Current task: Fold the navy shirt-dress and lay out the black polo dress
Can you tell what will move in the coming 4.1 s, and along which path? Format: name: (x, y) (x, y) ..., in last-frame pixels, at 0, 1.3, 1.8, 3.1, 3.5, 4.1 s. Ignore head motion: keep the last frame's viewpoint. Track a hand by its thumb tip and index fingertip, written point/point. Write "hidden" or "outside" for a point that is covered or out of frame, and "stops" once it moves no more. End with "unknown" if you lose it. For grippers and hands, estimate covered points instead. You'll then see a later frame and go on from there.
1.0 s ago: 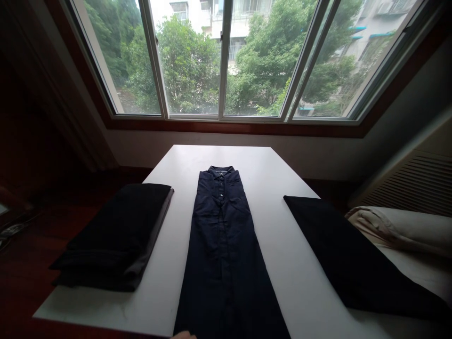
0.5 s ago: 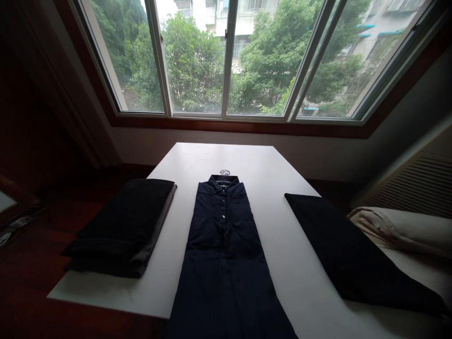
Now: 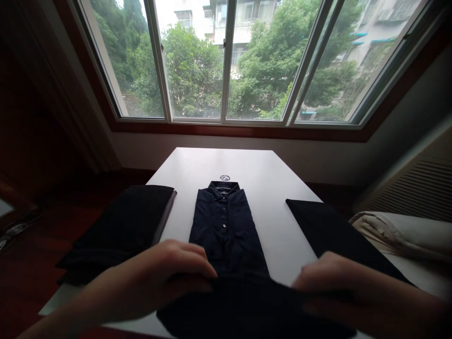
navy shirt-dress: (227, 259) (226, 226) (226, 227) (300, 156) (353, 160) (383, 162)
left hand: (208, 281)/(217, 289) (211, 179)/(214, 182) (216, 182)/(215, 182) (305, 122)/(293, 125) (374, 105)/(357, 107) (395, 142)/(384, 140)
right hand: (295, 280)/(285, 268) (238, 182)/(235, 183) (232, 180)/(232, 181) unknown

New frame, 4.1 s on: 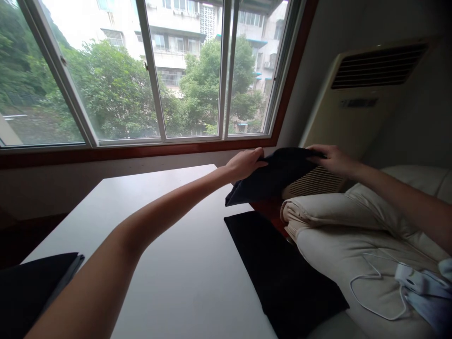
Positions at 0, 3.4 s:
navy shirt-dress: (272, 173) (245, 237)

